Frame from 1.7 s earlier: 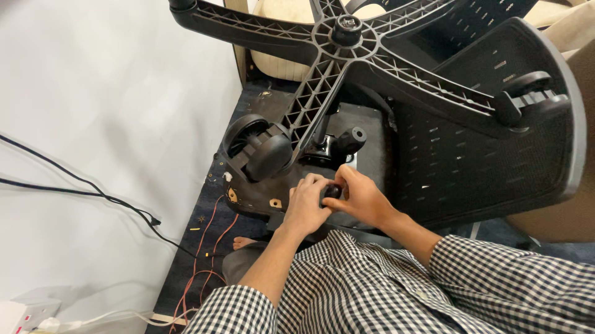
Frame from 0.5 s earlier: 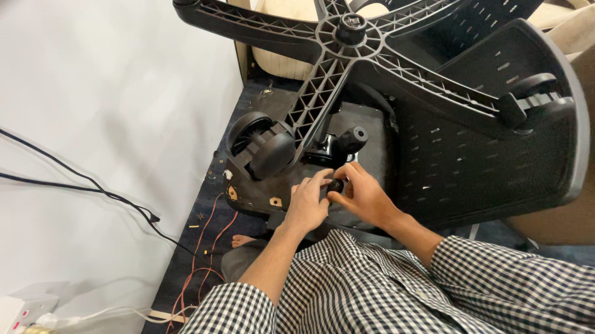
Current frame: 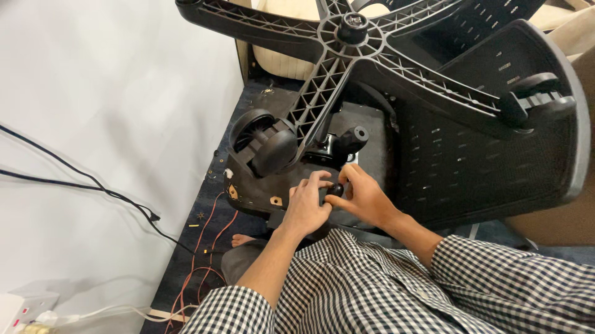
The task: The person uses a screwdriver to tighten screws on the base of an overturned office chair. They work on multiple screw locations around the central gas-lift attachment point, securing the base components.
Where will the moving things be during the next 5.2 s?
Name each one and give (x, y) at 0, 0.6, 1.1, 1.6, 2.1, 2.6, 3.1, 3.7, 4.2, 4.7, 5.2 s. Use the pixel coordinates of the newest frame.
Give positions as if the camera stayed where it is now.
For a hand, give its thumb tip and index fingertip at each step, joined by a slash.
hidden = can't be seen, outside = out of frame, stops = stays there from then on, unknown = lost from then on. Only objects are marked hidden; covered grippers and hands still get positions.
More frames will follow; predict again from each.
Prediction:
black-handled screwdriver: (334, 190) (336, 184) (360, 181) (354, 188) (348, 188) (341, 184) (344, 183) (345, 187) (350, 200) stops
black wheeled office chair: (360, 115) (360, 115) (360, 115) (344, 115) (353, 118) (366, 120) (365, 114) (367, 119) (373, 128) (367, 120) (360, 119)
left hand: (327, 205)/(326, 176) (330, 202)/(327, 176) (290, 198)/(286, 189) (291, 188)/(281, 182) (280, 185)/(265, 179) (285, 208)/(267, 208) (301, 235)/(291, 211) (297, 244)/(303, 220) (298, 237)/(297, 214) (311, 245)/(300, 217) (301, 182)/(262, 146)
right hand: (328, 199)/(343, 182) (336, 190)/(338, 172) (367, 177)/(376, 169) (361, 182)/(370, 173) (353, 183)/(358, 173) (346, 184)/(351, 170) (348, 181)/(354, 169) (351, 185)/(359, 173) (356, 197)/(366, 187) (354, 194)/(362, 184) (354, 194)/(361, 184)

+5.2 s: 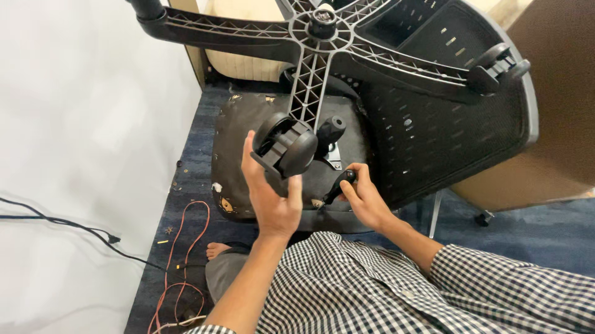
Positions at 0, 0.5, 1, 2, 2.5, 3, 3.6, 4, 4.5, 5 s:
black-handled screwdriver: (337, 188) (328, 182) (319, 176) (314, 179) (315, 178) (309, 177) (309, 184) (310, 184) (306, 182) (311, 178)
left hand: (294, 174)/(253, 144) (365, 177)/(376, 137) (306, 189)/(310, 176) (290, 223)/(286, 198) (290, 221)/(286, 197) (294, 198)/(287, 181) (309, 197)/(307, 178) (309, 197)/(307, 174) (308, 194)/(302, 172) (313, 189)/(308, 168)
right hand: (341, 182)/(346, 172) (335, 199)/(335, 171) (324, 179)/(322, 165) (325, 179)/(322, 166) (325, 178)/(323, 166) (311, 181)/(317, 165) (309, 195)/(312, 175) (308, 196)/(315, 175) (308, 192)/(305, 168) (314, 185)/(310, 169)

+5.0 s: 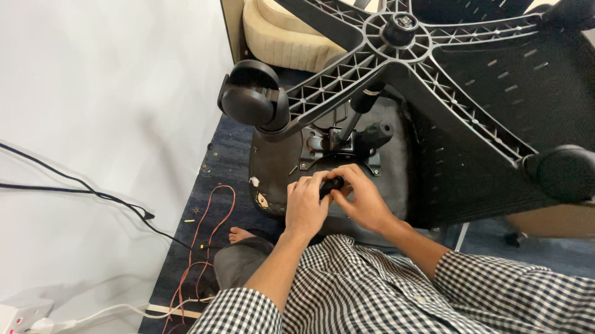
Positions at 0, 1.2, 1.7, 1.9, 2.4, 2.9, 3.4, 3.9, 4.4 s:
black-handled screwdriver: (329, 186) (318, 198) (320, 200) (318, 195) (319, 189) (321, 190) (325, 193) (328, 190) (332, 194)
left hand: (330, 196)/(328, 174) (320, 210)/(319, 188) (323, 210)/(322, 188) (322, 204)/(318, 183) (320, 200)/(318, 180) (321, 200)/(321, 178) (324, 202)/(323, 182) (327, 203)/(325, 179) (328, 207)/(330, 185)
right hand: (332, 194)/(330, 176) (322, 209)/(324, 186) (318, 212)/(324, 189) (318, 203)/(318, 183) (319, 199)/(321, 178) (320, 199)/(329, 180) (325, 203)/(329, 181) (328, 201)/(329, 182) (326, 203)/(339, 184)

